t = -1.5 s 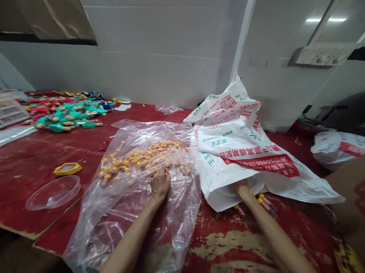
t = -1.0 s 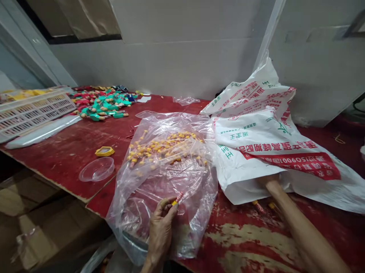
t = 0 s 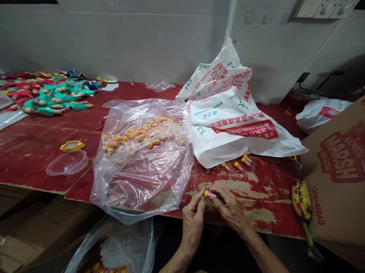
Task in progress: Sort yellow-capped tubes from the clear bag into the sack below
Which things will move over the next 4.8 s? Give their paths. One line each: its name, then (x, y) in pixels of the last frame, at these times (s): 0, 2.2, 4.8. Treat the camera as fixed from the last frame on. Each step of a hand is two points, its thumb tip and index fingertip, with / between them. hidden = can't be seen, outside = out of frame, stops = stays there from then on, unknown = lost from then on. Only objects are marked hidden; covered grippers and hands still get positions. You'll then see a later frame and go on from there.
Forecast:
yellow-capped tube: hidden (165, 180) (217, 172)
left hand: (206, 197)/(206, 188) (159, 178)/(157, 177) (161, 172)/(158, 169)
right hand: (212, 198)/(207, 193) (206, 141)/(206, 144) (216, 151)/(217, 152)

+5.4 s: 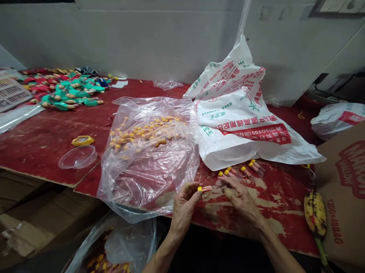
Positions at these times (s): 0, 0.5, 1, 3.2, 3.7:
yellow-capped tube: (205, 188) (212, 192) (211, 196) (216, 178) (216, 178)
yellow-capped tube: hidden hidden hidden (165, 167) (206, 185)
clear plastic tube: (220, 188) (222, 193) (216, 199) hidden hidden
left hand: (202, 191)/(199, 185) (208, 193)/(205, 189) (208, 197)/(210, 188) (165, 168)/(161, 164) (205, 187)/(202, 180)
right hand: (222, 188)/(217, 180) (221, 194)/(223, 188) (213, 199)/(209, 193) unknown

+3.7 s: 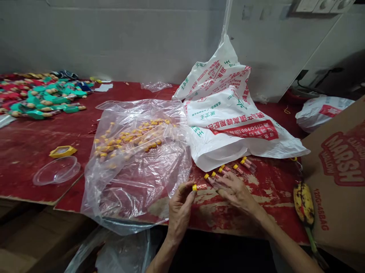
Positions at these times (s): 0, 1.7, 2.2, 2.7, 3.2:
yellow-capped tube: (200, 187) (206, 182) stops
yellow-capped tube: hidden hidden (162, 185) (163, 182) (202, 194)
left hand: (197, 190)/(194, 184) (144, 150)/(146, 149) (155, 185)/(155, 182) (159, 185)/(157, 180) (202, 200)/(197, 193)

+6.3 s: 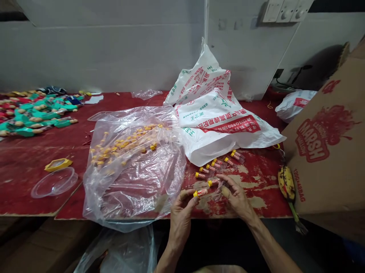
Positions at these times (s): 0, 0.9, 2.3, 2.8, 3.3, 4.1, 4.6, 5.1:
yellow-capped tube: (200, 193) (212, 235) hidden hidden hidden (240, 201) (188, 187) hidden
left hand: (197, 196)/(195, 192) (216, 241)/(219, 229) (189, 197)/(193, 190) (189, 200)/(192, 197) (190, 199)/(192, 198) (196, 202)/(200, 191) (185, 189)/(187, 180) (189, 193)/(191, 183)
right hand: (221, 187)/(217, 176) (213, 232)/(211, 233) unknown

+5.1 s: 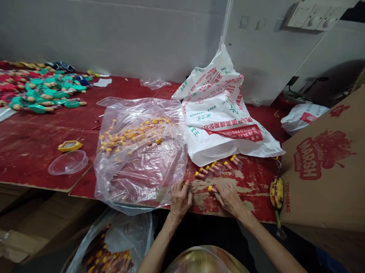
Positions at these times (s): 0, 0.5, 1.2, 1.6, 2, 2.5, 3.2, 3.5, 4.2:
yellow-capped tube: (204, 171) (204, 171) (204, 171) (204, 171) (204, 171) (204, 171) (228, 190) (231, 191) hidden
yellow-capped tube: (200, 175) (200, 175) (199, 176) (218, 188) (231, 193) (197, 187) hidden hidden hidden
yellow-capped tube: (213, 190) (222, 195) hidden hidden hidden hidden hidden hidden hidden
left hand: (188, 190)/(190, 182) (188, 189)/(189, 181) (197, 192)/(194, 184) (191, 188)/(190, 181) (192, 189)/(191, 181) (196, 194)/(195, 180) (195, 190)/(194, 180) (195, 190)/(194, 180) (197, 191)/(199, 181)
right hand: (217, 191)/(215, 190) (223, 197)/(222, 202) (202, 179)/(199, 175) (217, 187)/(217, 189) (231, 193)/(230, 197) (200, 185)/(198, 184) (227, 188)/(229, 192) (229, 189)/(231, 193) (207, 175)/(206, 173)

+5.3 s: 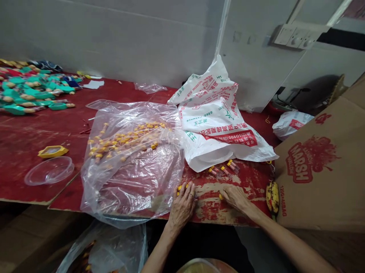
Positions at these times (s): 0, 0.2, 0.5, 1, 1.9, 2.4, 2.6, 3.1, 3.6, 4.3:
yellow-capped tube: (213, 172) (213, 172) (212, 172) (235, 193) hidden hidden hidden hidden hidden hidden
yellow-capped tube: (224, 197) (200, 185) (196, 184) hidden hidden hidden hidden hidden hidden hidden
yellow-capped tube: (217, 169) (217, 169) (217, 169) (217, 169) (217, 170) (230, 188) (238, 194) (225, 184) (214, 171) (214, 171)
yellow-capped tube: (225, 171) (225, 171) (225, 171) (225, 171) (225, 171) (225, 171) (225, 171) (225, 171) (224, 170) (237, 187)
left hand: (193, 197)/(195, 185) (193, 197)/(193, 184) (196, 198)/(195, 185) (205, 196)/(206, 184) (205, 195)/(206, 180) (206, 194)/(209, 181) (207, 195)/(209, 181) stops
right hand: (221, 190)/(223, 195) (204, 187)/(203, 187) (212, 174)/(212, 173) (230, 189)/(233, 194) (212, 175)/(211, 173) (228, 187)/(231, 191) (236, 193)/(239, 200) (224, 184)/(222, 186) (223, 173)/(224, 170) (237, 185)/(237, 191)

